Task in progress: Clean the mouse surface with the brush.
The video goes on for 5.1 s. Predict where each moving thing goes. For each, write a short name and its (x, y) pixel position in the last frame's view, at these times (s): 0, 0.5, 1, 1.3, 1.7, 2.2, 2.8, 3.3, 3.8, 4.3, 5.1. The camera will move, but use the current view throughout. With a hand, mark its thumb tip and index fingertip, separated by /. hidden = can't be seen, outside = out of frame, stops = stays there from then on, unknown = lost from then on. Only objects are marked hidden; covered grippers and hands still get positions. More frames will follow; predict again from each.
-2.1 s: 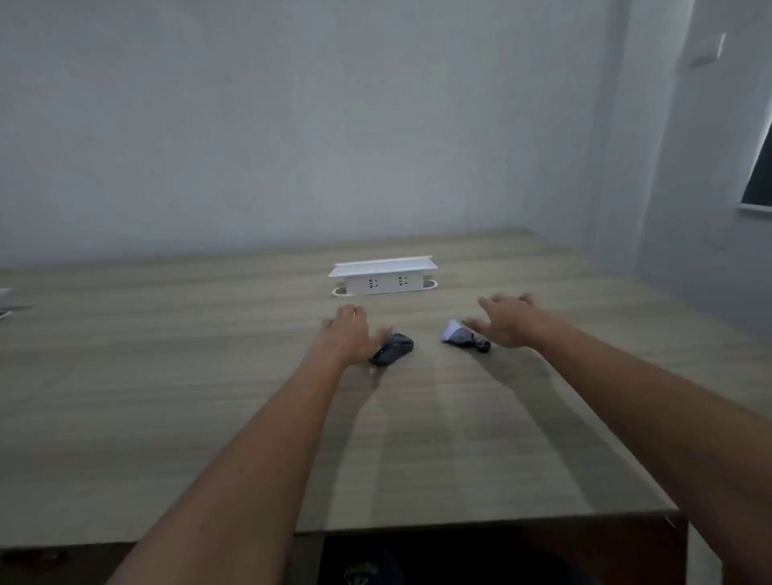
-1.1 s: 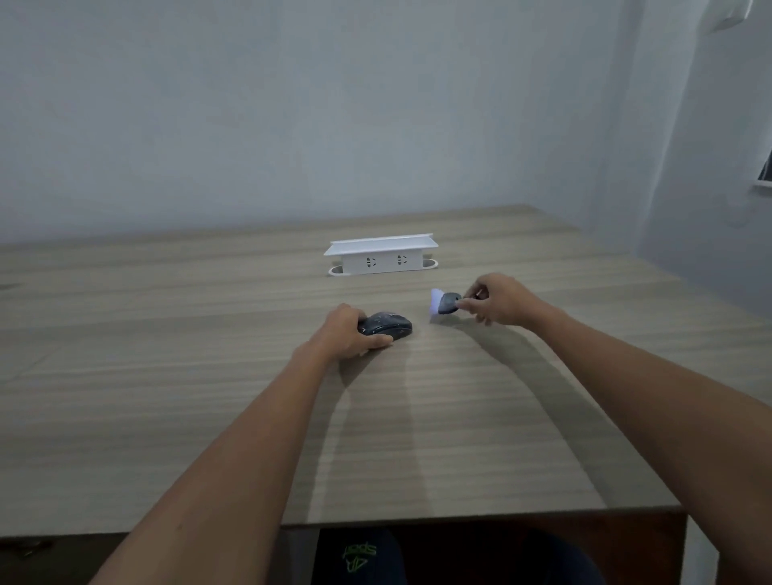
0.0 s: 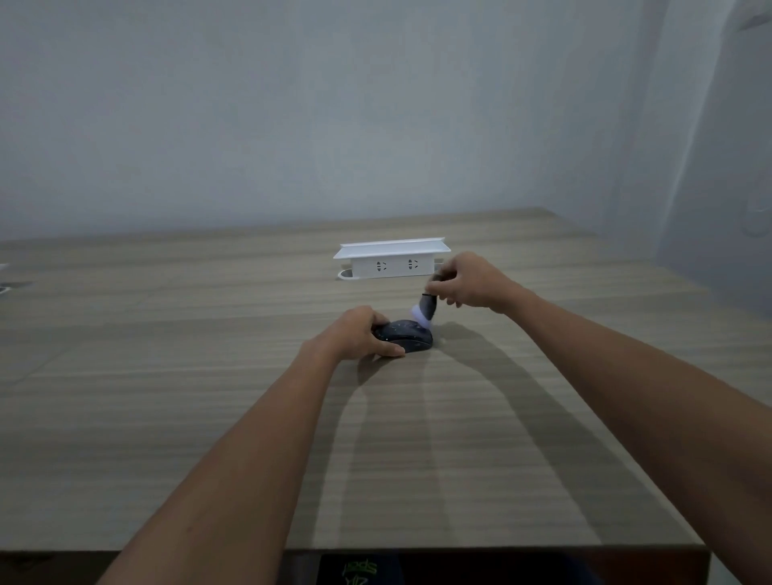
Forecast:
small brush with black handle and lavender bristles: (428, 304) (441, 311) (417, 309) (422, 310) (438, 313) (438, 316) (442, 317) (440, 316) (405, 307) (420, 309) (433, 314)
right hand: (433, 288)/(433, 296) (427, 295)/(432, 300) (420, 292)/(424, 300) (423, 295)/(427, 302) (430, 297)/(433, 304) (434, 300)/(436, 307) (438, 301)/(440, 309) (432, 302)/(434, 308) (406, 292)/(411, 298) (413, 296)/(418, 301) (430, 299)/(434, 309)

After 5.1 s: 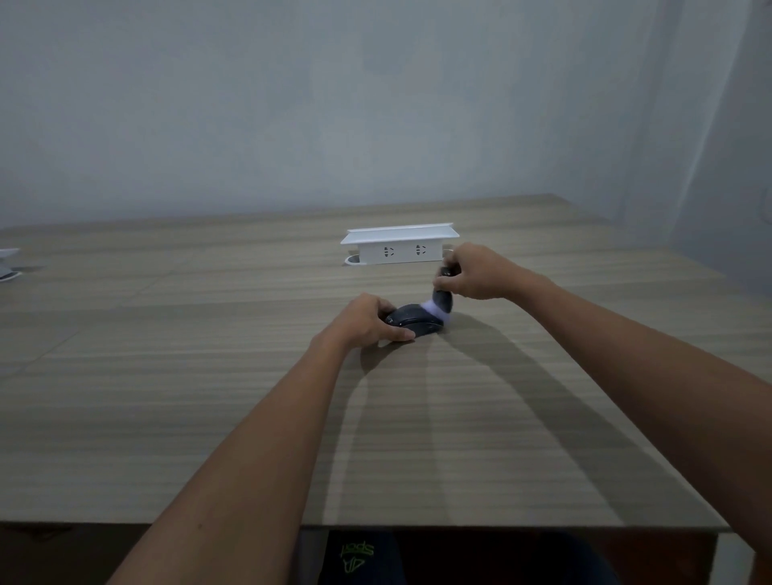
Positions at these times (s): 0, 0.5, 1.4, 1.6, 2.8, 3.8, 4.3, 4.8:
left hand: (414, 336)/(404, 326) (415, 335)/(404, 327) (416, 335)/(405, 326) (416, 335)/(405, 328) (415, 335)/(405, 327) (414, 312)/(407, 316) (418, 308)/(406, 303) (413, 306)/(408, 309)
right hand: (439, 283)/(443, 293) (435, 283)/(439, 290) (437, 279)/(441, 288) (432, 275)/(437, 284) (437, 278)/(443, 286) (452, 287)/(452, 290) (454, 297)/(457, 299) (451, 296)/(456, 302)

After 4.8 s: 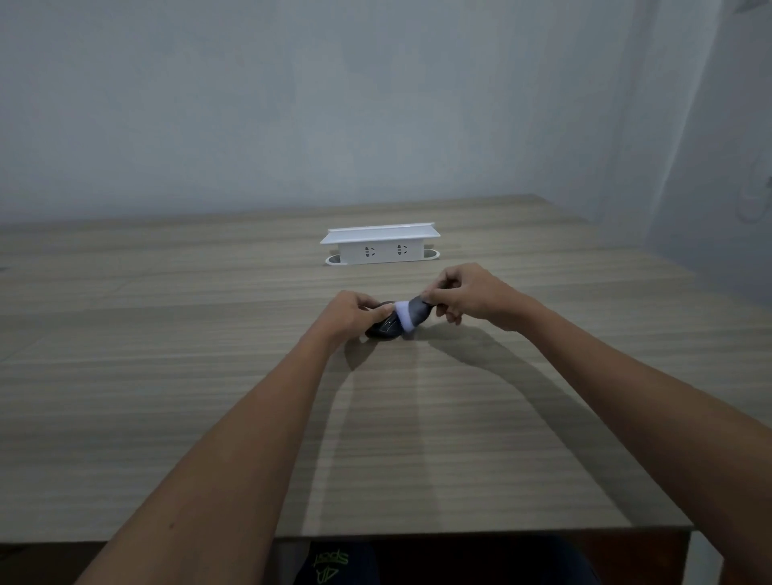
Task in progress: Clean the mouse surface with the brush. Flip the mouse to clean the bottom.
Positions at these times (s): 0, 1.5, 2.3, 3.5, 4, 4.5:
black computer mouse: (386, 323) (387, 319) (387, 318) (391, 319) (408, 320) (407, 320)
small brush with black handle and lavender bristles: (419, 310) (415, 313) (423, 309) (427, 306) (429, 296) (447, 290)
left hand: (391, 307)/(386, 310) (389, 304)/(383, 315) (390, 303)/(382, 314) (388, 299)/(380, 320) (380, 315)/(382, 327) (385, 332)/(413, 295)
right hand: (428, 296)/(433, 303) (419, 299)/(419, 305) (427, 292)/(427, 299) (434, 290)/(436, 296) (433, 284)/(434, 289) (452, 271)/(452, 278)

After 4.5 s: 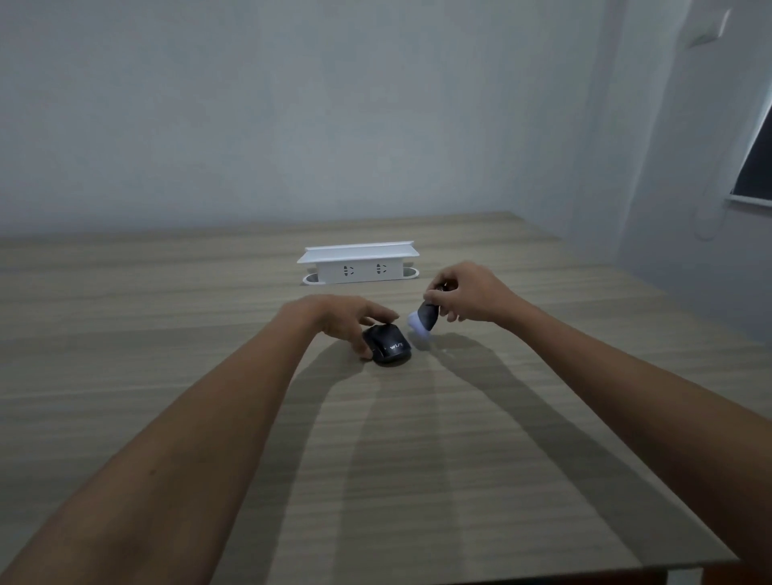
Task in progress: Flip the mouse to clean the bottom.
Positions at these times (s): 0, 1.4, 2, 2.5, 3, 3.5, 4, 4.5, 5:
small brush with black handle and lavender bristles: (427, 314) (405, 321) (430, 328) (402, 325) (427, 319) (399, 314) (419, 315) (412, 325) (434, 321)
left hand: (365, 357)/(393, 317) (398, 360)/(380, 348) (402, 359)/(378, 351) (402, 358)/(372, 355) (403, 359)/(378, 351) (401, 359)/(380, 352) (401, 359)/(378, 352) stops
right hand: (432, 294)/(432, 301) (406, 300)/(410, 309) (425, 312)/(428, 320) (405, 309)/(406, 316) (411, 306)/(416, 307) (399, 297)/(404, 300) (413, 300)/(417, 301) (413, 307)/(416, 309) (433, 308)/(435, 310)

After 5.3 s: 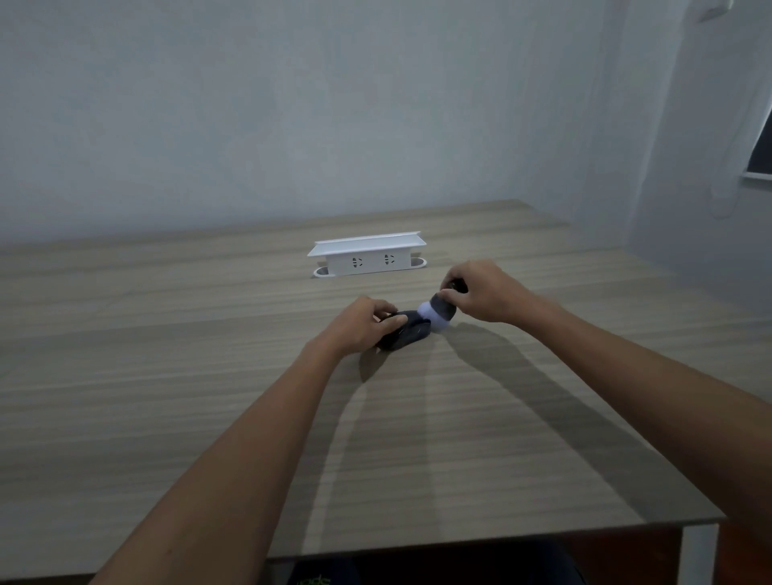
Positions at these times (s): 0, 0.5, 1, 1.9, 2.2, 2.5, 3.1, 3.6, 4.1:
small brush with black handle and lavender bristles: (443, 305) (426, 321) (443, 311) (423, 325) (415, 333) (428, 324) (443, 307) (426, 298) (447, 304)
right hand: (446, 292)/(447, 299) (435, 308)/(438, 320) (444, 300)/(446, 307) (422, 313)/(424, 315) (416, 319)/(415, 323) (424, 310)/(426, 314) (439, 295)/(440, 300) (431, 285)/(431, 291) (445, 291)/(444, 298)

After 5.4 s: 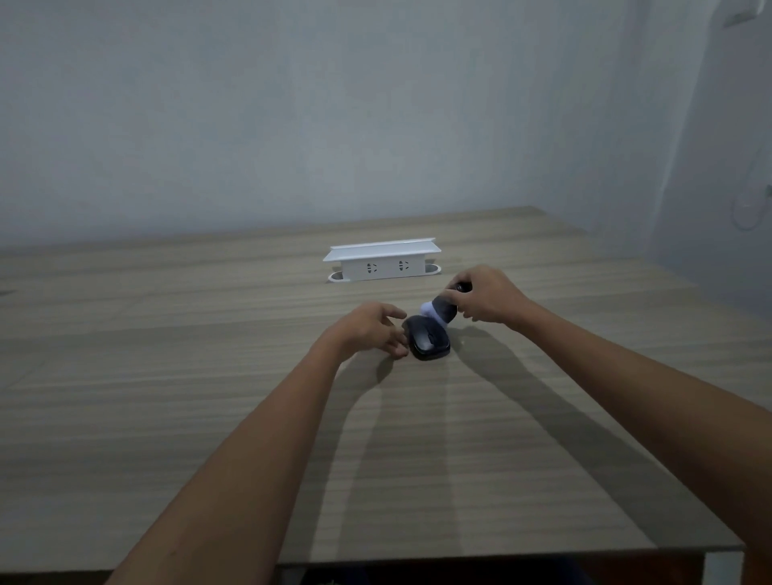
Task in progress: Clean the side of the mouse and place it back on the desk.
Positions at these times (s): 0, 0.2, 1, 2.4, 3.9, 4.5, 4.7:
small brush with black handle and lavender bristles: (445, 306) (452, 302) (465, 327) (464, 330) (455, 325) (467, 322) (447, 325)
left hand: (393, 338)/(398, 318) (395, 353)/(403, 311) (406, 357)/(401, 328) (412, 359)/(404, 328) (420, 358)/(402, 326) (428, 344)/(398, 322) (421, 347)/(414, 319)
right hand: (447, 291)/(449, 299) (457, 287)/(462, 296) (470, 310)/(472, 322) (455, 310)/(462, 318) (449, 304)/(458, 313) (466, 303)/(471, 315) (450, 307)/(447, 315)

